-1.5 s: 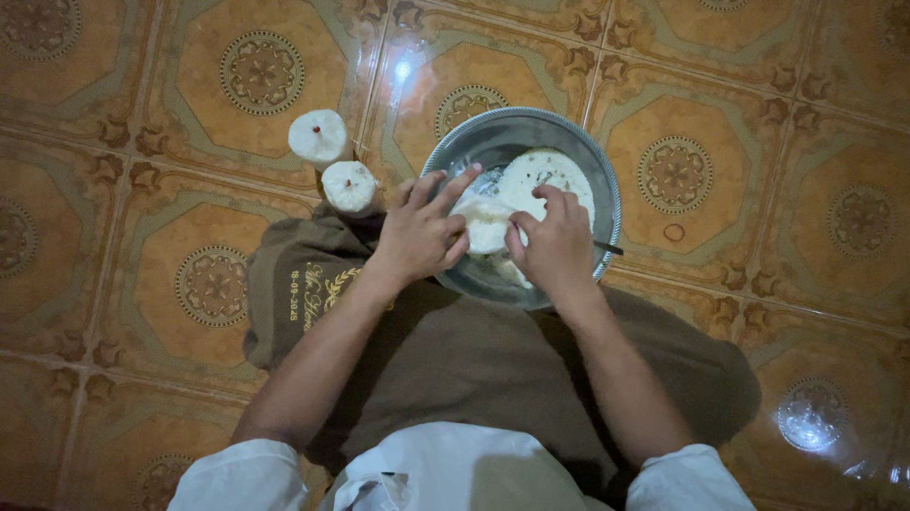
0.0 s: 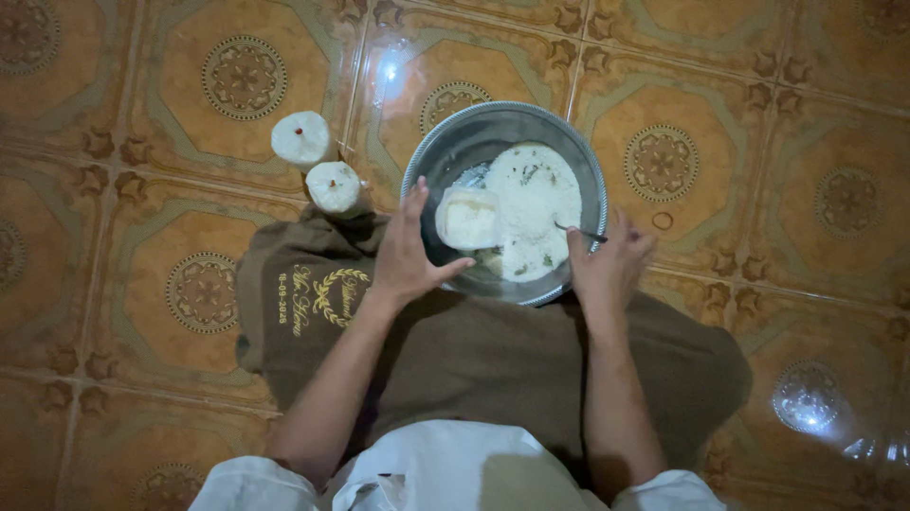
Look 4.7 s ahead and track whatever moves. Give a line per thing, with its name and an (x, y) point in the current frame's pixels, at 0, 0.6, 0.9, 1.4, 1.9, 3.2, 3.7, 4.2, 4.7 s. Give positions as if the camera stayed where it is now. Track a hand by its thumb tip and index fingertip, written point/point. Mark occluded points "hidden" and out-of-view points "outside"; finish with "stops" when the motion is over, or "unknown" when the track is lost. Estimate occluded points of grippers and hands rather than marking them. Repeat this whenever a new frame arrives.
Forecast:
metal spoon: (582, 233) (570, 229) (567, 227) (524, 231) (552, 221) (511, 234) (542, 225) (604, 204) (534, 235)
left hand: (471, 264)/(422, 186) (482, 255)/(434, 185) (483, 261)/(447, 185) (479, 251)/(460, 196) (476, 259)/(448, 193) stops
right hand: (573, 237)/(620, 214) (566, 231)/(562, 220) (610, 228)/(585, 227) (554, 224)/(536, 225) (599, 216)/(575, 218) (533, 232)/(517, 233) (590, 227)/(570, 228) (631, 217)/(614, 208) (576, 240)/(554, 237)

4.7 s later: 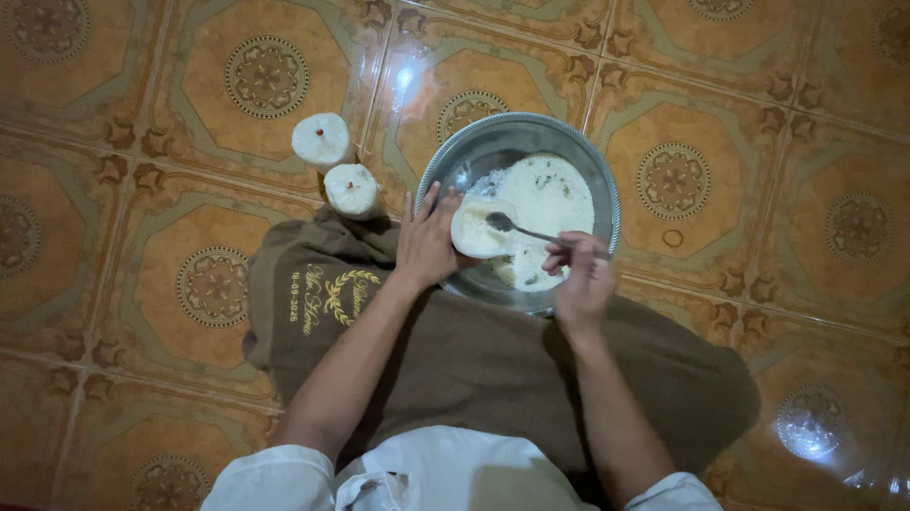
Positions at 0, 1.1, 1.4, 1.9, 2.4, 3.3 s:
metal spoon: (542, 236) (612, 229) (629, 222) (524, 234) (532, 230) (615, 214)
right hand: (584, 242)/(562, 238) (659, 233)/(638, 230) (663, 241)/(638, 235) (536, 240)/(528, 233) (571, 226)/(549, 224) (663, 222)/(640, 216)

